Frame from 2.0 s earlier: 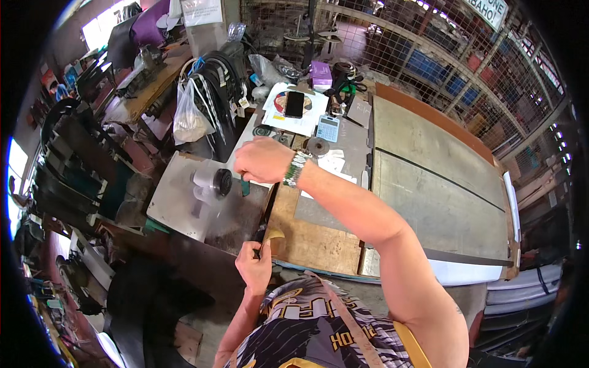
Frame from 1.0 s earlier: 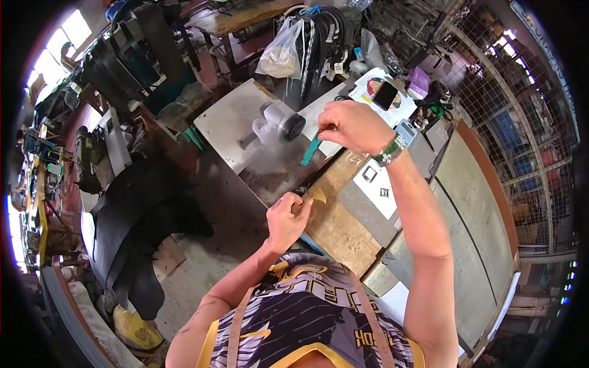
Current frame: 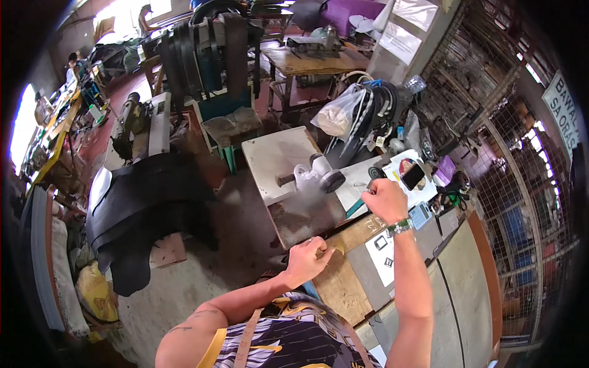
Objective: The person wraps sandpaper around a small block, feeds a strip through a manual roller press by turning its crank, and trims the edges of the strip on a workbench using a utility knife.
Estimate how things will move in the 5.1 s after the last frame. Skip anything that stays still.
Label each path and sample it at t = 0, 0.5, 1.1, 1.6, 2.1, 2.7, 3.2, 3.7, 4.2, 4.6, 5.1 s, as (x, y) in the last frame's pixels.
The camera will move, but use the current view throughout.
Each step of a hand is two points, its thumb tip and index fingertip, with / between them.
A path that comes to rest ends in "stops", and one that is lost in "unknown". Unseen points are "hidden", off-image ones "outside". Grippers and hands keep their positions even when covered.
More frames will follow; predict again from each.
teal-handled flat knife blade: (356, 205) hidden hidden (362, 196) (360, 200) (356, 192) (351, 193) (355, 184) (345, 176) (370, 210) (380, 297)
yellow and brown leather-like piece: (335, 247) (327, 242) (334, 243) (338, 246) (338, 243) (334, 242) (328, 241) (326, 239) (328, 241) (332, 242) (333, 254)
left hand: (332, 250)/(322, 250) (314, 240)/(306, 243) (327, 242)/(320, 243) (335, 246)/(325, 246) (334, 247)/(324, 247) (331, 245)/(321, 243) (325, 246)/(314, 243) (319, 242)/(311, 239) (321, 244)/(314, 240) (320, 243)/(312, 243) (332, 244)/(323, 248)
right hand: (366, 195)/(373, 196) (352, 189)/(354, 190) (354, 192)/(355, 188) (363, 196)/(365, 193) (365, 194)/(375, 198) (372, 202)/(377, 200) (370, 199)/(375, 196) (372, 193)/(379, 200) (368, 199)/(371, 198) (371, 206)/(378, 204) (389, 301)/(387, 305)

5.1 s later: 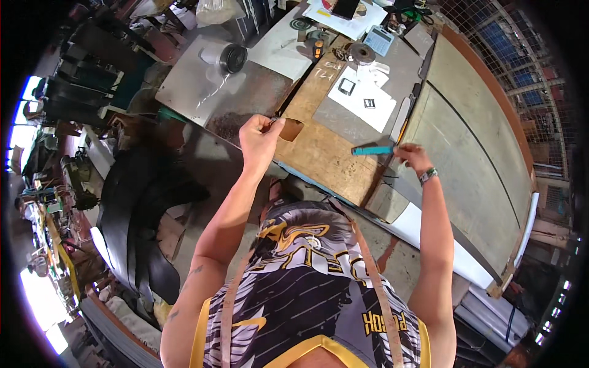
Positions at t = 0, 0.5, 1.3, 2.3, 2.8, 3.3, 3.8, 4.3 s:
yellow and brown leather-like piece: (290, 129) (285, 88) (292, 72) (316, 91) (313, 102) (304, 106) (293, 107) (287, 104)
left hand: (281, 120)/(274, 130) (276, 99)/(267, 109) (287, 145)/(283, 149) (277, 147)/(268, 132) (295, 169)/(283, 185) (285, 107)/(288, 106) (282, 106)/(283, 106) (271, 103)/(277, 106)
right hand: (395, 149)/(396, 153) (392, 146)/(400, 145) (308, 75)/(311, 77) (330, 94)/(331, 96) (328, 103)/(329, 107) (319, 107)/(323, 100) (293, 92)/(302, 94) (293, 83)/(297, 93)

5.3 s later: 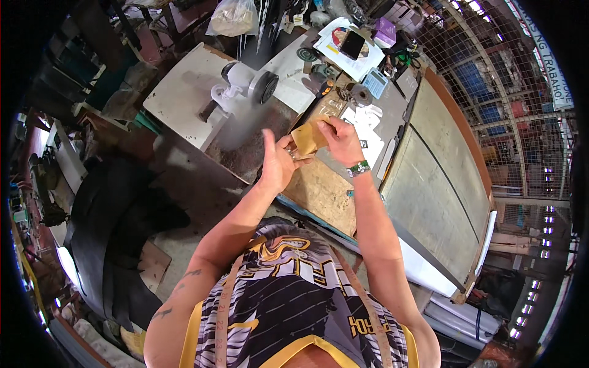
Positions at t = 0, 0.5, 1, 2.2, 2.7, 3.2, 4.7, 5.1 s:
teal-handled flat knife blade: (352, 193) (352, 193) (363, 197) (344, 127) (329, 124) (331, 142) (371, 179) (376, 206)
yellow and brown leather-like piece: (310, 137) (316, 141) (318, 179) (313, 176) (311, 181) (311, 181) (305, 174) (316, 188)
left hand: (259, 131)/(300, 131) (302, 140)/(307, 140) (303, 173)/(306, 175) (306, 173)/(302, 166) (307, 164)/(302, 163) (331, 132)/(324, 138) (304, 175)/(299, 162) (322, 193)/(319, 178)
right hand: (319, 125)/(327, 133) (354, 125)/(341, 137) (375, 202)/(374, 194) (335, 147)/(339, 147) (331, 146)/(327, 140) (337, 155)/(336, 153) (377, 196)/(379, 193) (375, 221)/(374, 222)

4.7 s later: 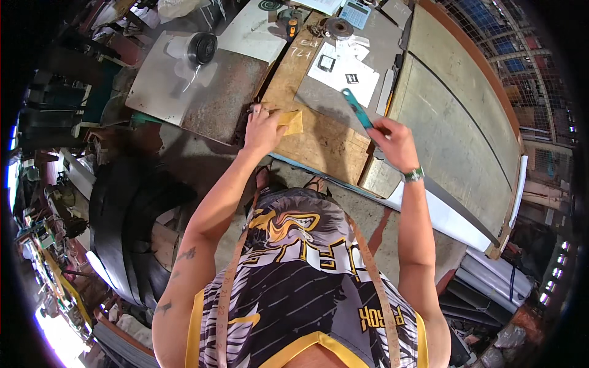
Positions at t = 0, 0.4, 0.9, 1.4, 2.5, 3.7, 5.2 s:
teal-handled flat knife blade: (360, 112) (376, 145) (378, 150) (410, 174) (394, 175) (408, 189) (411, 188)
yellow and brown leather-like piece: (290, 122) (304, 134) (349, 167) (381, 186) (379, 180) (391, 188) (399, 188)
left hand: (286, 123)/(279, 110) (307, 139)/(303, 123) (352, 157)/(350, 157) (384, 181)/(387, 174) (388, 165)/(390, 166) (404, 181)/(401, 183) (413, 182)/(413, 184)
right hand: (371, 132)/(374, 128) (374, 163)/(375, 164) (377, 168)/(374, 165) (405, 191)/(402, 187) (397, 199)/(396, 198) (408, 215)/(408, 212) (411, 212)/(409, 211)

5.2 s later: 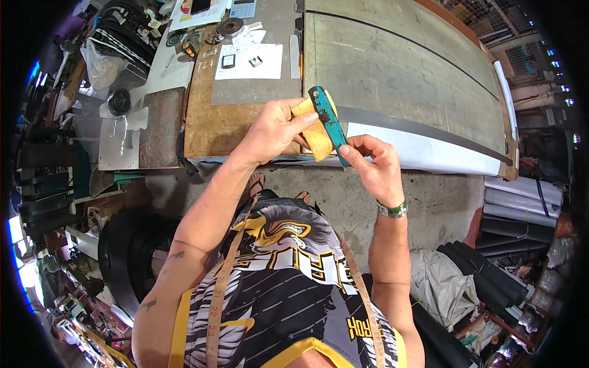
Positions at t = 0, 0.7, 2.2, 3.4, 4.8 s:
teal-handled flat knife blade: (329, 123) (320, 119) (326, 124) (356, 119) (329, 123)
left hand: (316, 113)/(325, 117) (308, 114)/(318, 110) (323, 130)/(327, 115) (309, 128)/(311, 117) (327, 129)/(331, 116)
right hand: (343, 148)/(344, 149) (337, 150)/(340, 147) (340, 153)/(345, 152) (367, 149)/(367, 147) (344, 151)/(348, 151)

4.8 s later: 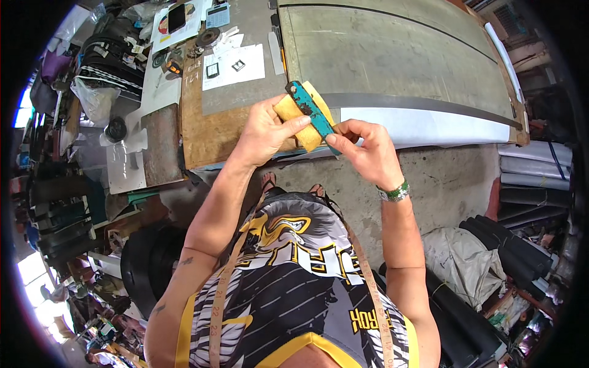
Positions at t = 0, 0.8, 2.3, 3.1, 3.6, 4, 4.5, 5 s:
teal-handled flat knife blade: (311, 113) (316, 117) (319, 127) (307, 126) (294, 152) (293, 149) (321, 99) (342, 64)
yellow and brown leather-like piece: (303, 120) (306, 121) (317, 126) (310, 122) (294, 154) (298, 147) (290, 127) (344, 56)
left hand: (308, 119)/(311, 105) (310, 115)/(311, 106) (310, 128)/(313, 123) (306, 135)/(307, 124) (292, 157)/(292, 147) (297, 154)/(294, 148) (279, 92)/(275, 94) (344, 59)/(332, 76)
right hand: (330, 138)/(336, 138) (339, 131)/(331, 118) (326, 153)/(332, 151) (323, 149)/(331, 137) (324, 156)/(327, 148) (315, 162)/(320, 150) (292, 115)/(305, 113) (352, 43)/(346, 55)

